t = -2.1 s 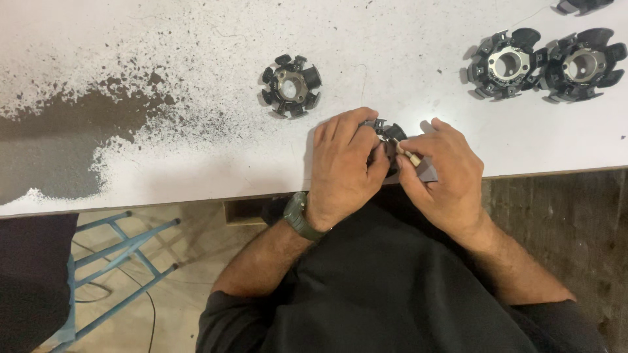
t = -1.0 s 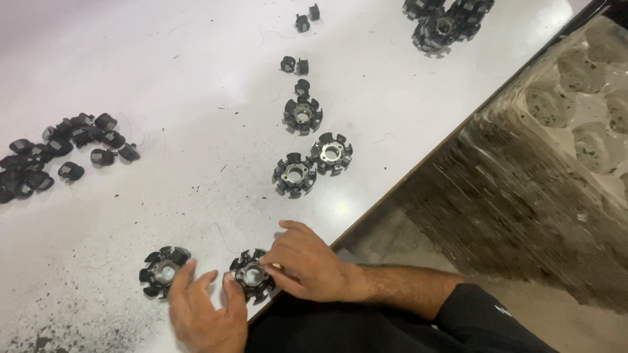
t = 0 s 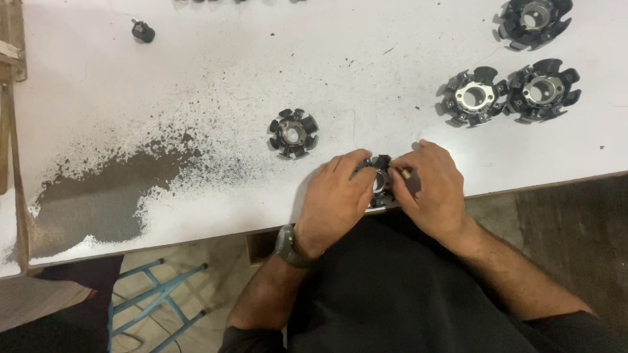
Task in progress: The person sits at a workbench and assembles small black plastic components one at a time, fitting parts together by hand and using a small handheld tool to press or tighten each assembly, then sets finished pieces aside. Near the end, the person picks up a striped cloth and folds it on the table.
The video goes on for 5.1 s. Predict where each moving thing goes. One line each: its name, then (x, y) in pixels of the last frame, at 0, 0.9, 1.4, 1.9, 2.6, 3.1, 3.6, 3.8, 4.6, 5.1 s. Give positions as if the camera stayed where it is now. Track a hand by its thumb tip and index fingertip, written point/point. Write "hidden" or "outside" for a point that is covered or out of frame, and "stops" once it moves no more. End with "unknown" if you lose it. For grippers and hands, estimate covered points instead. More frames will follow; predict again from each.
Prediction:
small blade tool with taped handle: (403, 173) (399, 189) (400, 193) (437, 129) (401, 141) (380, 168) (381, 184) (379, 185) stops
black stator ring with metal hub: (376, 181) (377, 183) (380, 184) (416, 137) (422, 131) (427, 127) stops
black stator ring with metal hub: (292, 133) (292, 133) (292, 133) (292, 133) (359, 164) (345, 176) (354, 178) (354, 178) (359, 174) (359, 174)
left hand: (370, 184)/(372, 172) (370, 175)/(366, 168) (367, 183)/(366, 172) (345, 159)/(313, 121) (378, 193)/(349, 157) (322, 202)/(313, 187) (356, 184)/(348, 165) (352, 180)/(347, 168) (355, 175)/(350, 170) (355, 175)/(351, 168)
right hand: (394, 170)/(398, 163) (386, 184)/(390, 178) (385, 184)/(388, 180) (430, 140)/(434, 135) (388, 141)/(397, 130) (374, 170)/(372, 161) (375, 185)/(371, 174) (373, 183)/(368, 173) (373, 179)/(374, 170) (372, 177)/(368, 172)

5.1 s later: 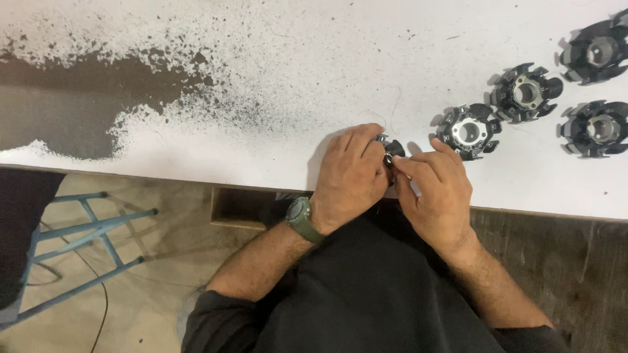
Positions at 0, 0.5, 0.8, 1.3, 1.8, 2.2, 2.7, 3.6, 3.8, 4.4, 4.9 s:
small blade tool with taped handle: (403, 173) (413, 162) (409, 163) (399, 173) (398, 175) (405, 179) (510, 186) (510, 186) (510, 186) (494, 184) (481, 79)
black stator ring with metal hub: (384, 161) (376, 161) (375, 162) (378, 168) (381, 169) (382, 167) (422, 156) (535, 95) (549, 137) hidden hidden
black stator ring with metal hub: (599, 128) (599, 128) (599, 128) (599, 128) (599, 128) (599, 128) (599, 128) (627, 71) outside hidden hidden
black stator ring with metal hub: (598, 52) (598, 52) (598, 52) (598, 52) (598, 52) (598, 52) (598, 52) (597, 73) outside hidden hidden
left hand: (379, 160)/(379, 152) (377, 149)/(377, 139) (369, 155)/(372, 145) (374, 155)/(377, 143) (369, 163)/(373, 153) (372, 161)/(369, 146) (434, 193)/(445, 124) (531, 139)/(576, 65) (541, 176)/(603, 110) (406, 210)/(427, 174) (268, 168)/(259, 159)
right hand: (397, 167)/(398, 161) (402, 156)/(407, 150) (400, 160)/(404, 153) (390, 171)/(395, 163) (388, 171)/(394, 163) (399, 176)/(405, 170) (527, 164)/(561, 159) (573, 106)/(619, 79) (616, 167)/outside (479, 198)/(493, 182) (471, 86)/(482, 85)

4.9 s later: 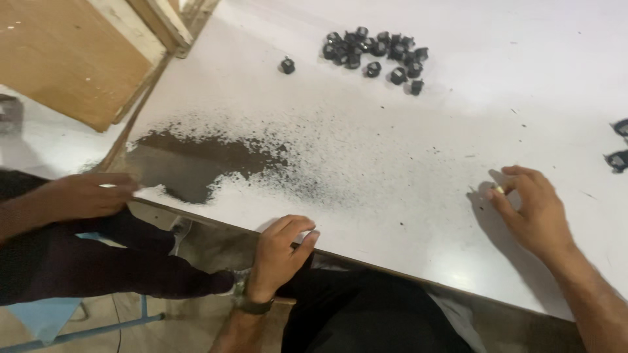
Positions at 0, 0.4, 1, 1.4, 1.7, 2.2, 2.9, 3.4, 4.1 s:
small blade tool with taped handle: (496, 191) (437, 192) (438, 197) (437, 193) (439, 196) (440, 202) (441, 197) (444, 191) (444, 191)
left hand: (316, 234)/(311, 226) (319, 216)/(312, 217) (311, 221)/(307, 222) (314, 221)/(308, 222) (313, 222)/(307, 224) (305, 226)/(296, 228) (368, 232)/(365, 229) (445, 273)/(445, 256) (372, 260)/(370, 213)
right hand: (491, 196)/(501, 197) (432, 204)/(443, 191) (436, 208)/(438, 191) (434, 201)/(436, 186) (433, 207)/(437, 186) (436, 218)/(438, 194) (440, 209)/(441, 188) (408, 281)/(410, 219) (372, 259)/(369, 213)

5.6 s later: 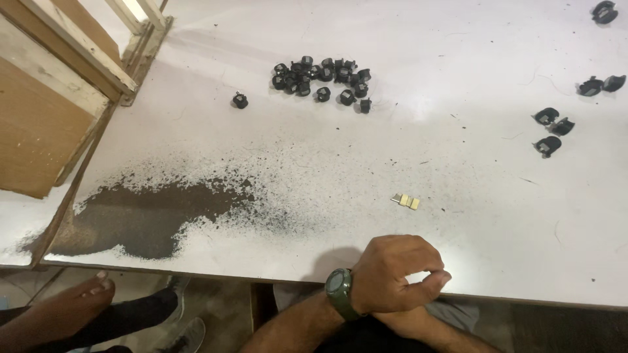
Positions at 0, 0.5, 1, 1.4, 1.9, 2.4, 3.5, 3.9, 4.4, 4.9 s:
small blade tool with taped handle: (406, 201) (406, 201) (407, 215) (404, 220) (411, 226) (434, 245) (418, 242) (403, 243) (406, 249) (418, 248)
small black plastic bobbin: (239, 101) (239, 101) (308, 132) hidden hidden hidden (380, 271) (389, 263) (395, 265) (395, 265)
small black plastic bobbin: hidden hidden hidden hidden (380, 124) (393, 197) stops
left hand: (444, 279)/(436, 276) (331, 121)/(328, 120) (350, 154)/(337, 134) (394, 114)/(377, 71) (389, 145)/(387, 130) (372, 242)/(374, 202) (381, 280)/(391, 259) (385, 274)/(391, 250) (386, 287)/(397, 274) (385, 280)/(380, 268)
right hand: (376, 289)/(358, 270) (414, 223)/(416, 208) (410, 226)/(410, 215) (404, 238)/(410, 220) (409, 241)/(415, 228) (429, 252)/(439, 241) (420, 253)/(419, 246) (396, 283)/(400, 252) (394, 281)/(401, 258) (399, 285)/(412, 262)

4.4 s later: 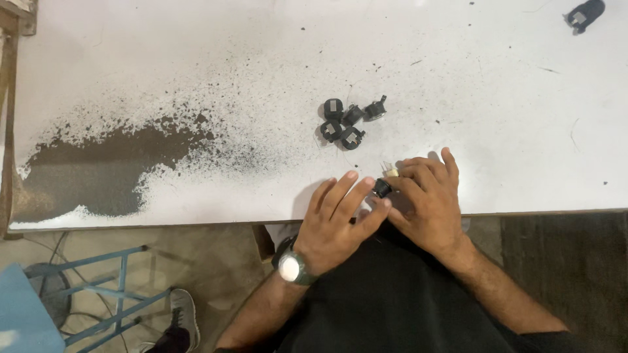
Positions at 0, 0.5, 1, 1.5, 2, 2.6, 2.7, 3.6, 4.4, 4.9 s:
small blade tool with taped handle: (391, 172) (404, 170) (400, 209) (399, 211) (390, 212) (384, 203) (383, 203) (393, 175) (392, 176) (394, 172)
left hand: (370, 214)/(380, 201) (369, 206)/(363, 194) (372, 202)/(372, 195) (379, 201)/(379, 196) (369, 200)/(369, 196) (367, 202)/(369, 195) (366, 203)/(366, 195) (364, 197)/(362, 189) (373, 206)/(374, 195) (364, 198)/(360, 194)
right hand: (381, 204)/(388, 179) (386, 209)/(399, 184) (393, 207)/(396, 201) (387, 209)/(394, 203) (388, 214)/(391, 212) (387, 211)/(383, 207) (385, 213)/(384, 207) (379, 206)/(387, 186) stops

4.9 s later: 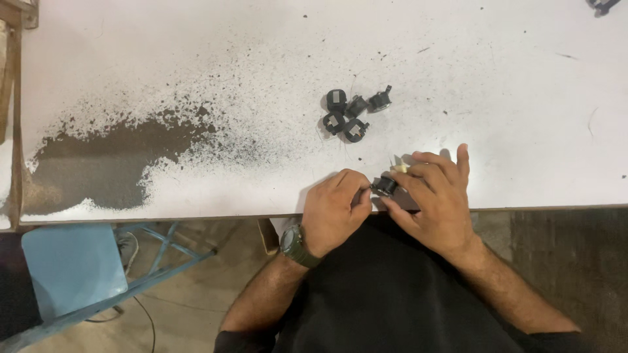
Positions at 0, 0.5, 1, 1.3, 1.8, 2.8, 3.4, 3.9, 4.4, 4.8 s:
small blade tool with taped handle: (399, 165) (408, 212) (431, 175) (433, 162) (402, 164) (404, 204) (407, 210) (408, 209) (419, 192) hidden
small black plastic bobbin: (385, 185) (393, 188) (422, 163) (471, 123) (471, 123) (471, 123) (471, 123) (471, 123) hidden hidden
small black plastic bobbin: (354, 129) (354, 129) (354, 129) (355, 120) (386, 184) (391, 182) (392, 184) (392, 184) (399, 174) (413, 158)
left hand: (368, 192)/(364, 188) (381, 200)/(374, 196) (371, 180)/(365, 165) (353, 138)/(366, 111) (390, 200)/(375, 176) (380, 197)/(379, 189) (381, 199)/(382, 195) (380, 193)/(377, 187) (392, 194)/(388, 187) (393, 187)/(387, 175)
right hand: (389, 203)/(393, 176) (398, 206)/(403, 201) (432, 178)/(436, 174) (443, 179)/(431, 172) (393, 200)/(395, 172) (399, 208)/(403, 195) (397, 206)/(401, 200) (398, 203)/(401, 201) (409, 193)/(411, 186) (415, 161)/(414, 152)

